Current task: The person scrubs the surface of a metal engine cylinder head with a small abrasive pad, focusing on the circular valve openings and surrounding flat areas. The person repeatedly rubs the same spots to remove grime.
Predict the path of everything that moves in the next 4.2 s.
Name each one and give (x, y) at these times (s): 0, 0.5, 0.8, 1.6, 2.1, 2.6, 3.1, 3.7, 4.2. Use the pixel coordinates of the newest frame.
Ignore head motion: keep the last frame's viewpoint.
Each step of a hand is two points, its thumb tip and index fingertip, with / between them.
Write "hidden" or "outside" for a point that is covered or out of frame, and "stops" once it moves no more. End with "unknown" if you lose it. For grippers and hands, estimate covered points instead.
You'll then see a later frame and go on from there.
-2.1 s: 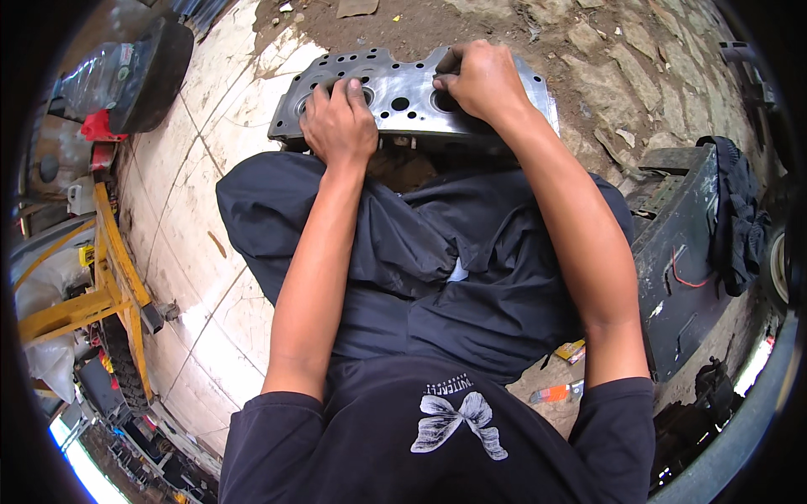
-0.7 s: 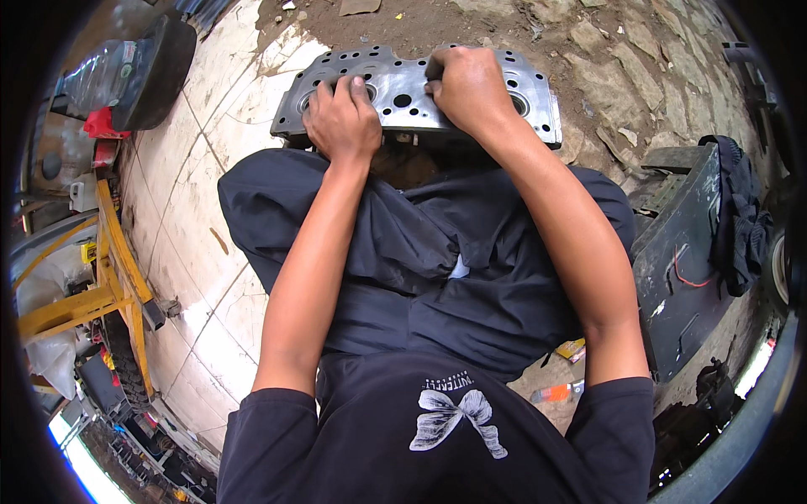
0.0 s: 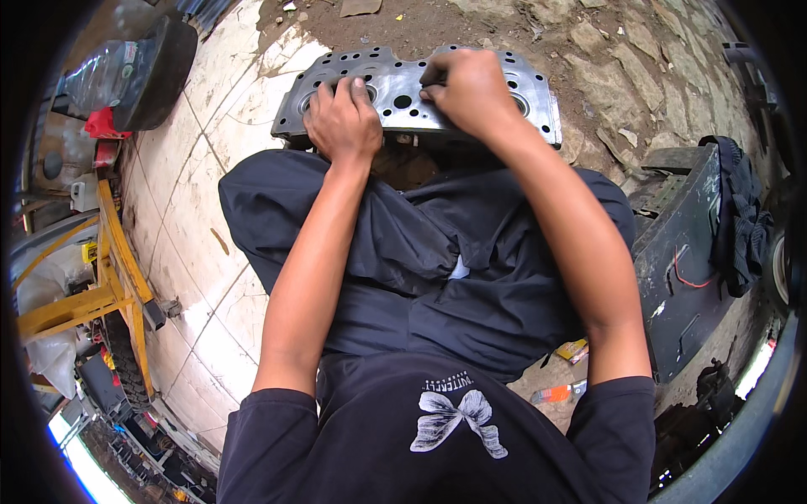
small dark folded abrasive pad: (426, 87) (472, 32) (502, 34) (478, 57) (455, 77) (448, 77) (446, 76) (442, 80) (440, 79)
left hand: (359, 83)/(352, 83) (359, 85)/(351, 82) (368, 85)/(360, 81) (421, 110)/(423, 88) (411, 99)/(408, 88) (410, 97)/(408, 85) stops
right hand: (422, 89)/(429, 79) (463, 31)/(469, 28) (492, 29)/(495, 27) (468, 65)/(476, 51) (449, 81)/(460, 73) (445, 82)/(457, 74) (439, 79)/(449, 68) (436, 81)/(448, 75) (432, 83)/(444, 73)

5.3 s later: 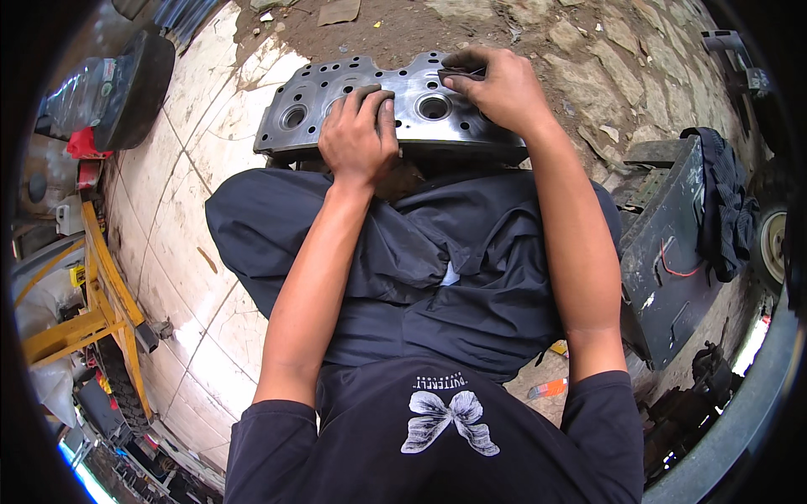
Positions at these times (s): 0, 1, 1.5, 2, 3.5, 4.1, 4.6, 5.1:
small dark folded abrasive pad: (454, 73) (427, 111) (426, 108) (425, 102) (424, 89) (430, 113) (424, 109) (437, 117)
right hand: (448, 82)/(451, 64) (433, 107)/(426, 100) (429, 111)/(425, 99) (428, 105)/(427, 95) (424, 89)/(427, 80) (436, 111)/(429, 98) (432, 111)/(427, 93) (443, 105)/(440, 92)

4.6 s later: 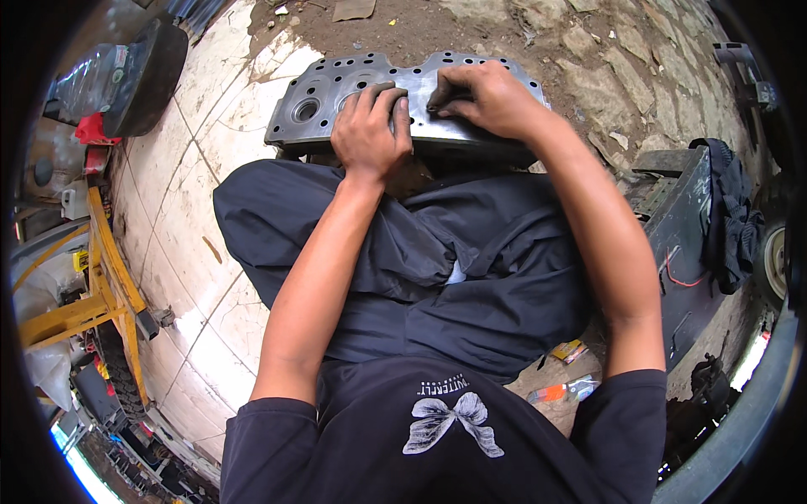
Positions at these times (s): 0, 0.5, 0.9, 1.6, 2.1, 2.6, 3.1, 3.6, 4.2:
small dark folded abrasive pad: (436, 108) (449, 117) (434, 111) (428, 107) (447, 98) (524, 24) (530, 15) (551, 23) (545, 24)
left hand: (403, 100)/(402, 92) (403, 102)/(403, 94) (404, 101)/(402, 94) (411, 104)/(409, 96) (409, 105)/(404, 96) (452, 153)/(411, 107) (500, 186)/(494, 141) (394, 144)/(398, 126) (449, 137)/(441, 105)
right hand: (444, 111)/(440, 93) (456, 105)/(453, 92) (444, 112)/(436, 87) (435, 112)/(432, 94) (452, 100)/(451, 83) (525, 26)/(533, 23) (531, 20)/(539, 16) (555, 23)/(558, 19) (546, 26)/(548, 24)

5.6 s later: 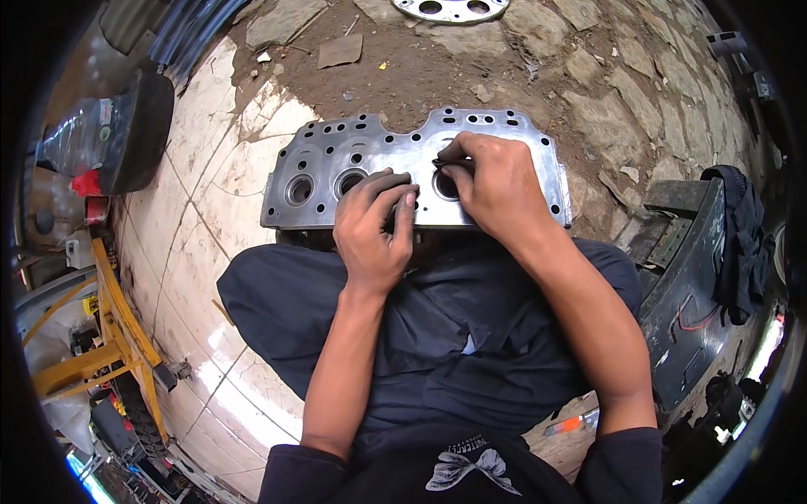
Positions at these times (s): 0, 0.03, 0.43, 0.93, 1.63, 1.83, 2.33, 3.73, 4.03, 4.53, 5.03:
small dark folded abrasive pad: (444, 163) (442, 163) (438, 161) (504, 97) (509, 103) (487, 130) (466, 163) (467, 157) (457, 151) (454, 146) (445, 153)
right hand: (448, 171)/(448, 162) (449, 169)/(450, 160) (441, 162)/(443, 152) (506, 102)/(509, 89) (505, 111)/(505, 90) (487, 141)/(483, 114) (474, 169)/(465, 155) (470, 161)/(469, 147) (462, 152)/(462, 143) (458, 149)/(460, 137) (449, 156)/(449, 145)

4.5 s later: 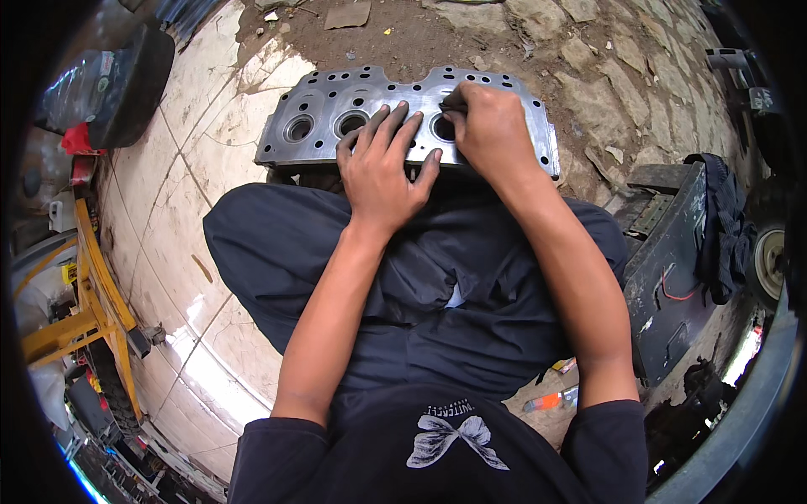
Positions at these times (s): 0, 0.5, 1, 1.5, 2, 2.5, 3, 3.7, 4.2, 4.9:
small dark folded abrasive pad: (450, 108) (441, 113) (508, 70) (397, 84) (437, 134) (430, 137) (446, 150) (459, 152) (456, 156) (463, 139)
left hand: (434, 155)/(417, 119) (432, 152)/(417, 116) (411, 149)/(407, 130) (380, 72)/(395, 77) (434, 138)/(436, 120) (425, 143)/(435, 127) (438, 155)/(449, 139) (444, 157)/(460, 141) (435, 162)/(453, 148) (438, 146)/(461, 123)
right hand: (454, 111)/(456, 101) (444, 115)/(446, 106) (500, 74)/(506, 66) (434, 113)/(433, 42) (518, 54)/(530, 36) (504, 54)/(515, 35) (491, 64)/(500, 50) (492, 54)/(503, 43) (497, 54)/(509, 45) (497, 49)/(506, 40)

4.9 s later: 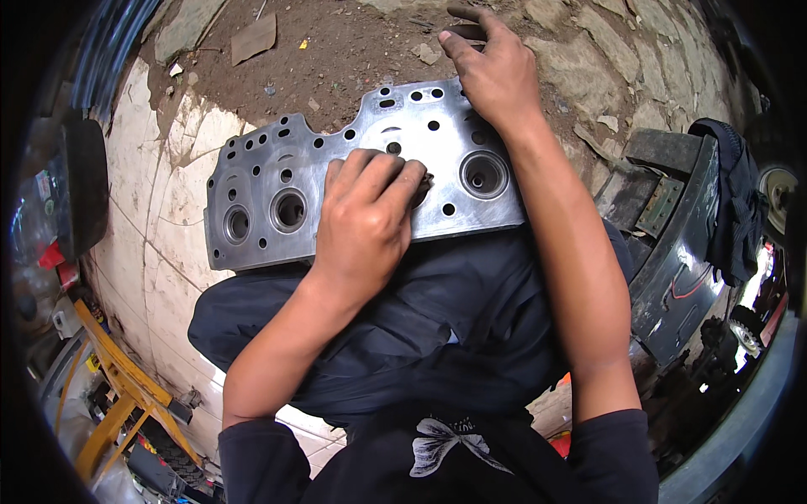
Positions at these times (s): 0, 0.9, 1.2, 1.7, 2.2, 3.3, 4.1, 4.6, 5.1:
small dark folded abrasive pad: (425, 183) (420, 173) (418, 169) (415, 167) (419, 192) (405, 203) (410, 198) (398, 218) (377, 213)
left hand: (397, 198)/(418, 164) (406, 183)/(411, 157) (407, 177)/(410, 155) (410, 176)/(408, 158) (415, 200)/(412, 181) (386, 211)/(399, 184) (391, 210)/(408, 182) (374, 234)/(398, 208) (365, 218)/(374, 196)
right hand: (445, 34)/(454, 15) (433, 6)/(438, 15) (428, 8)/(438, 20) (417, 15)/(429, 22) (419, 16)/(433, 24) (415, 20)/(429, 24) (404, 21)/(420, 30) (418, 17)/(427, 28) (395, 26)/(414, 34)

